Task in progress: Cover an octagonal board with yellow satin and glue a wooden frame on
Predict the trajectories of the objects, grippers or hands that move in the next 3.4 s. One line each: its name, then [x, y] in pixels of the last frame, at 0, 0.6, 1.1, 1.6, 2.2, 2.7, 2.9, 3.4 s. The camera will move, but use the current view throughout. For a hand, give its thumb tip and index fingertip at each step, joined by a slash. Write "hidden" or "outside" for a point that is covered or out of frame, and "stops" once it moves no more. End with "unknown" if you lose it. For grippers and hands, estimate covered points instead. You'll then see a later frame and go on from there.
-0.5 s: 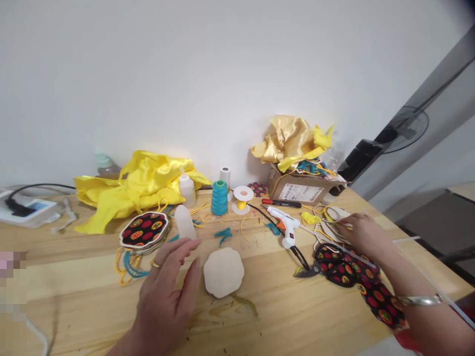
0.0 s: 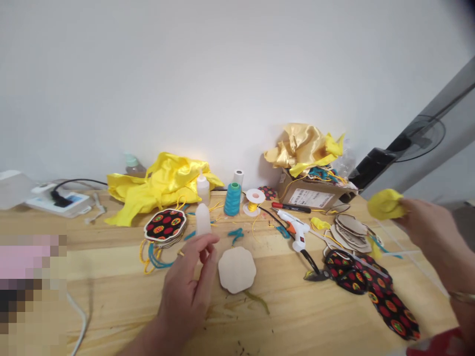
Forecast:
small yellow satin piece: [386, 205] [237, 276] [228, 268] [236, 265] [229, 280] [220, 274] [223, 277] [224, 276]
left hand: [213, 254]/[218, 239] [232, 266]/[238, 255] [229, 254]/[236, 249] [234, 259]/[241, 248] [237, 262]/[240, 264] [231, 253]/[228, 271] [233, 256]/[233, 273] [235, 257]/[230, 282]
right hand: [381, 196]/[365, 204] [234, 256]/[238, 265] [241, 268]/[231, 243] [238, 284]/[238, 245] [245, 251]/[240, 260] [242, 256]/[241, 270] [244, 252]/[242, 266] [239, 275]/[244, 289]

